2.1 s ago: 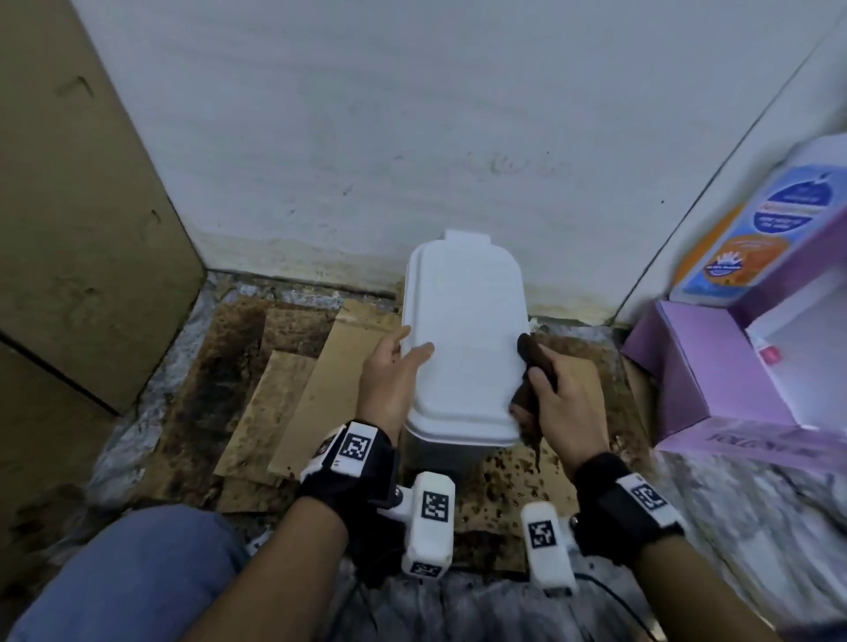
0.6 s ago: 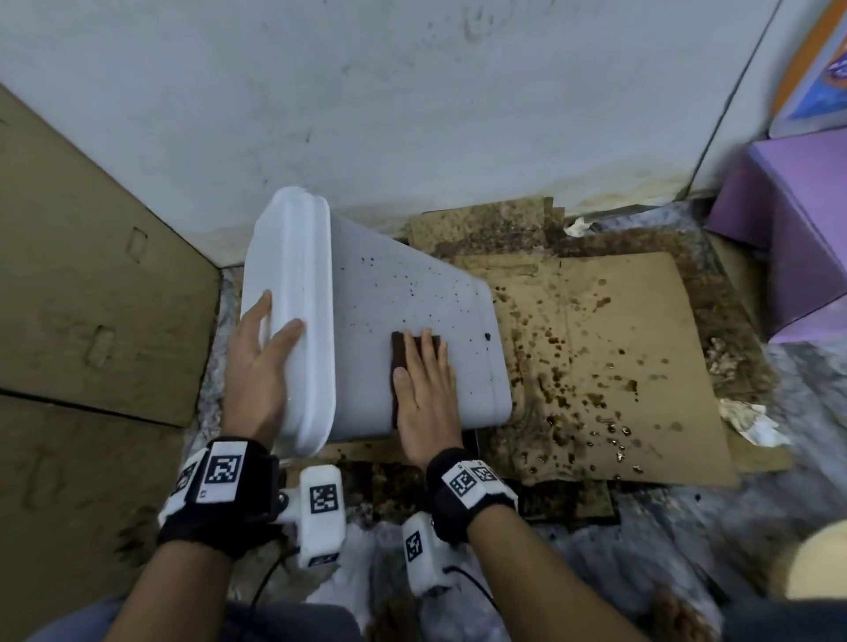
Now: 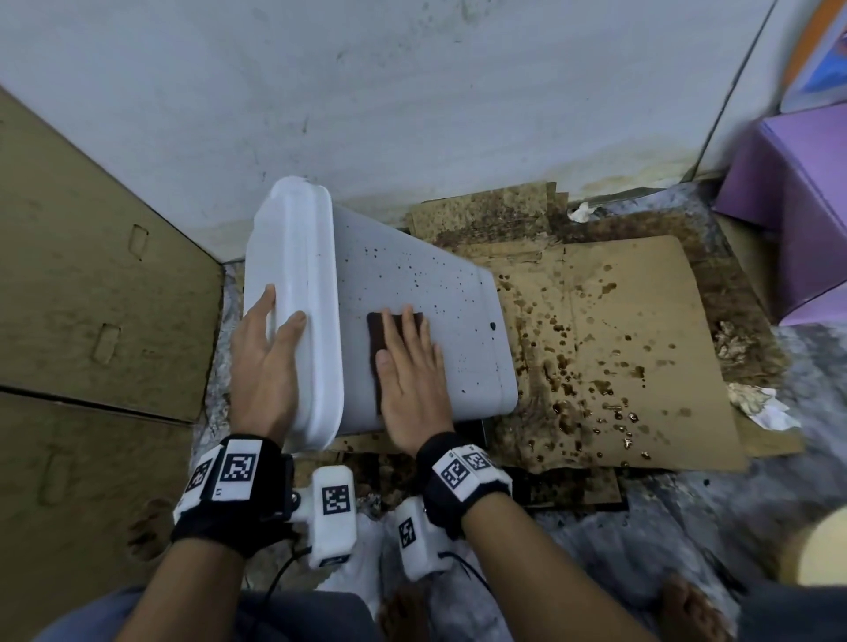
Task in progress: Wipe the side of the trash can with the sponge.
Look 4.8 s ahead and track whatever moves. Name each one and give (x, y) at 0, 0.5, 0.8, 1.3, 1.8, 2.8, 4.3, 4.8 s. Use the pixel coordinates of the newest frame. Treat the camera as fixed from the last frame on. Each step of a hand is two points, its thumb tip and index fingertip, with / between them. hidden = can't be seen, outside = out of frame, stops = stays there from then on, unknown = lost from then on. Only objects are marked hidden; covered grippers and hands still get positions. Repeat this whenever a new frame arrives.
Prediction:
dark brown sponge cloth: (392, 342) (380, 340) (431, 341) (419, 338) (443, 340) (455, 348) (372, 340) (370, 325)
left hand: (293, 309)/(270, 280) (292, 311)/(268, 282) (294, 309)/(270, 281) (292, 312)/(267, 284) (292, 314)/(270, 284) (288, 318)/(267, 287) (274, 297)/(265, 275) (298, 284)/(275, 247)
right hand: (383, 351)/(385, 309) (376, 352)/(377, 308) (418, 350)/(426, 313) (415, 348)/(416, 310) (424, 351)/(437, 314) (447, 358)/(453, 323) (339, 365)/(343, 311) (353, 356)/(358, 303)

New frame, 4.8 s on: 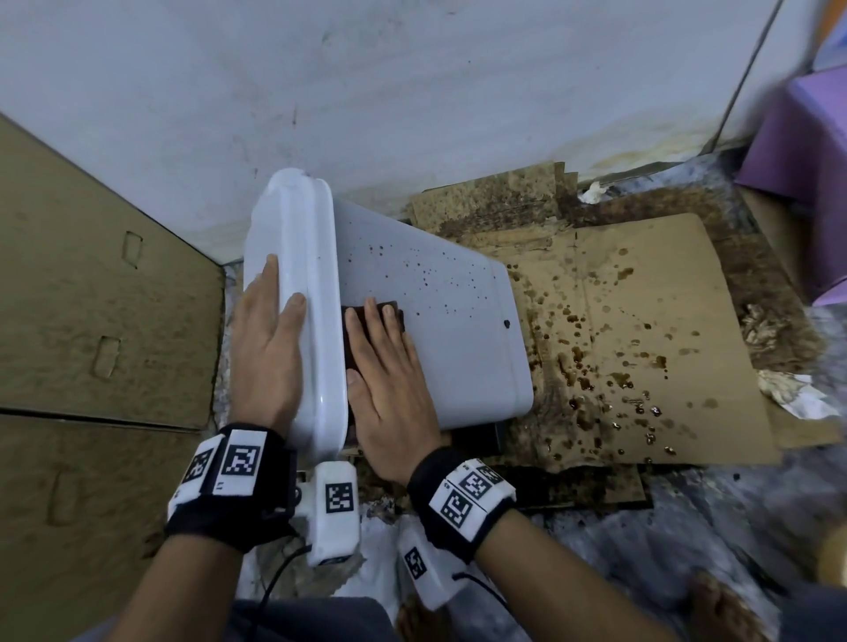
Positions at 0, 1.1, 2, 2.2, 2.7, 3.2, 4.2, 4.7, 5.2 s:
dark brown sponge cloth: (371, 334) (411, 297) (474, 309) (438, 299) (488, 307) (457, 305) (357, 296) (363, 294) (355, 241)
left hand: (291, 294)/(264, 254) (294, 292)/(268, 252) (288, 295)/(264, 253) (290, 294)/(266, 253) (287, 296)/(264, 254) (290, 298)/(264, 254) (285, 294)/(262, 253) (285, 291)/(272, 268) (306, 256)/(261, 228)
right hand: (354, 369)/(356, 310) (405, 310)/(408, 265) (466, 317)/(473, 296) (424, 313)/(433, 268) (485, 325)/(480, 319) (451, 316)/(456, 275) (354, 330)/(341, 277) (357, 317)/(351, 263) (344, 263)/(335, 211)

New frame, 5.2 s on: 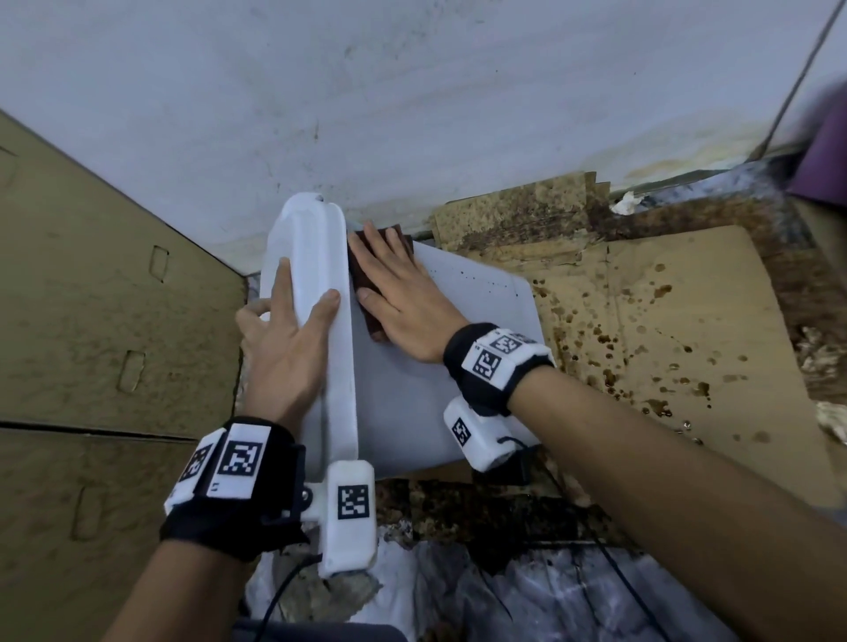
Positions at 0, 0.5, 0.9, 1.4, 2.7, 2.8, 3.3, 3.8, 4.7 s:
white lidded trash can: (389, 339) (397, 346) (395, 347) (394, 350) (400, 343) (400, 343) (400, 344) (388, 338) (371, 338)
dark brown sponge cloth: (375, 265) (375, 274) (416, 271) (451, 282) (452, 279) (426, 279) (509, 287) (400, 251) (340, 299)
left hand: (323, 283)/(279, 253) (321, 297)/(279, 256) (327, 297)/(284, 254) (326, 296)/(283, 254) (329, 291)/(287, 249) (326, 292)/(283, 252) (287, 263)/(300, 267) (276, 281)/(302, 259) (279, 277)/(342, 280)
right hand: (363, 288)/(354, 234) (374, 297)/(365, 245) (399, 284)/(404, 232) (443, 299)/(444, 259) (440, 290)/(443, 248) (413, 298)/(412, 247) (509, 302)/(508, 269) (433, 269)/(387, 221) (358, 354)/(330, 312)

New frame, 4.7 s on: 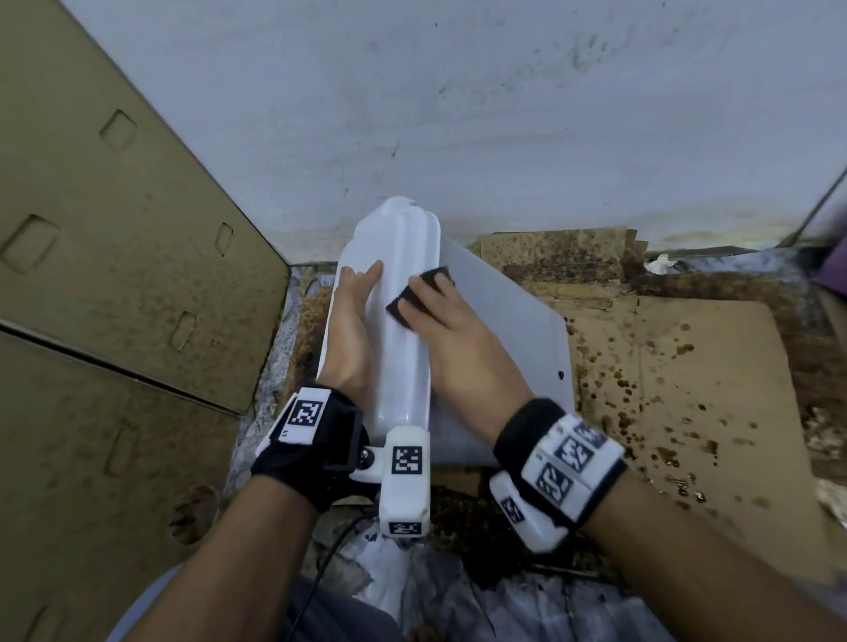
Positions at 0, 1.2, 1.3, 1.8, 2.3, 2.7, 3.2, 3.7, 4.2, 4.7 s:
white lidded trash can: (443, 334) (459, 336) (461, 335) (457, 337) (460, 344) (461, 355) (438, 436) (474, 510) (490, 493) (492, 482)
dark brown sponge cloth: (418, 297) (440, 375) (459, 386) (448, 373) (474, 273) (523, 307) (518, 349) (510, 454) (519, 407) (560, 412)
left hand: (375, 269)/(433, 280) (381, 266)/(390, 266) (390, 255)/(403, 261) (389, 268)/(402, 263) (423, 266)/(415, 249) (452, 329)/(406, 261) (443, 467)/(370, 344) (432, 508)/(368, 417) (413, 361)/(388, 351) (426, 336)/(397, 286)
right hand: (426, 347)/(406, 307) (426, 367)/(422, 335) (443, 365)/(439, 330) (421, 324)/(428, 313) (467, 227)/(467, 215) (520, 270)/(522, 247) (509, 308)/(497, 279) (509, 429)/(483, 391) (511, 366)/(536, 352) (564, 397)/(556, 353)

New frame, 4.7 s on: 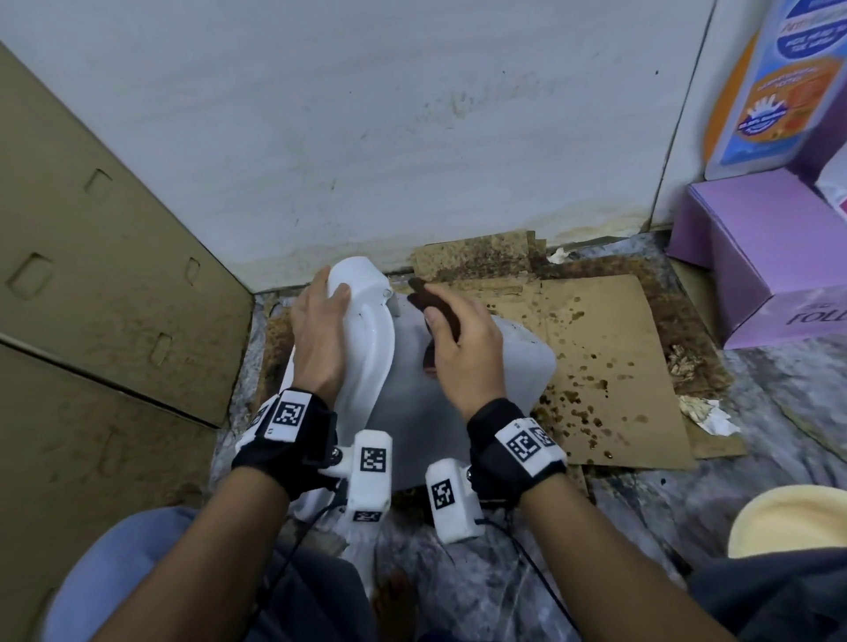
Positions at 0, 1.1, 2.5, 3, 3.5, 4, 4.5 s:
dark brown sponge cloth: (434, 320) (399, 302) (388, 310) (396, 330) (475, 339) (411, 329) (477, 337)
left hand: (344, 281)/(326, 259) (379, 261)/(367, 241) (342, 271)/(323, 279) (347, 272)/(329, 275) (344, 287)/(324, 289) stops
right hand: (433, 309)/(428, 285) (414, 315)/(388, 300) (393, 319)/(382, 291) (400, 331)/(393, 301) (478, 347)/(471, 330) (410, 346)/(403, 319) (483, 346)/(476, 325)

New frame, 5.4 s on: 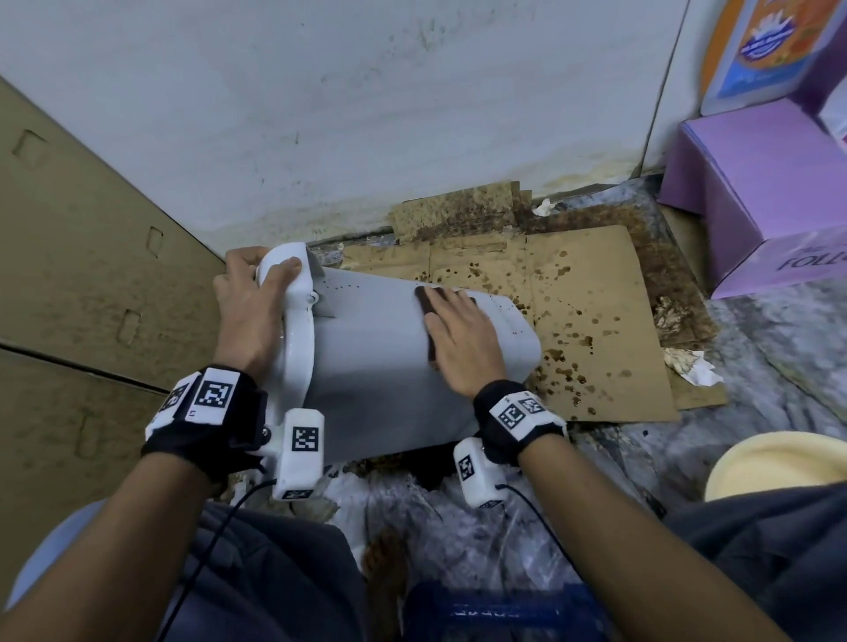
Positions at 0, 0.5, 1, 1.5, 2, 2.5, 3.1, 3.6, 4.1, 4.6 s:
white lidded trash can: (389, 355) (387, 359) (388, 362) (387, 361) (387, 360) (391, 367) (391, 379) stops
dark brown sponge cloth: (430, 312) (503, 327) (479, 322) (457, 333) (482, 311) (472, 317) (390, 315) (351, 330) (342, 326) (359, 322)
left hand: (290, 260)/(274, 255) (289, 266)/(276, 264) (287, 269)/(272, 264) (283, 261)/(270, 257) (285, 266)/(272, 260) (287, 284)/(274, 271) (288, 301)/(274, 284) stops
right hand: (431, 312)/(427, 288) (505, 327)/(506, 308) (483, 323)/(482, 302) (453, 339)/(451, 307) (475, 313)/(472, 308) (466, 321)/(466, 308) (392, 320)/(391, 285) (345, 354)/(331, 307) (346, 357)/(315, 306) (357, 332)/(342, 291)

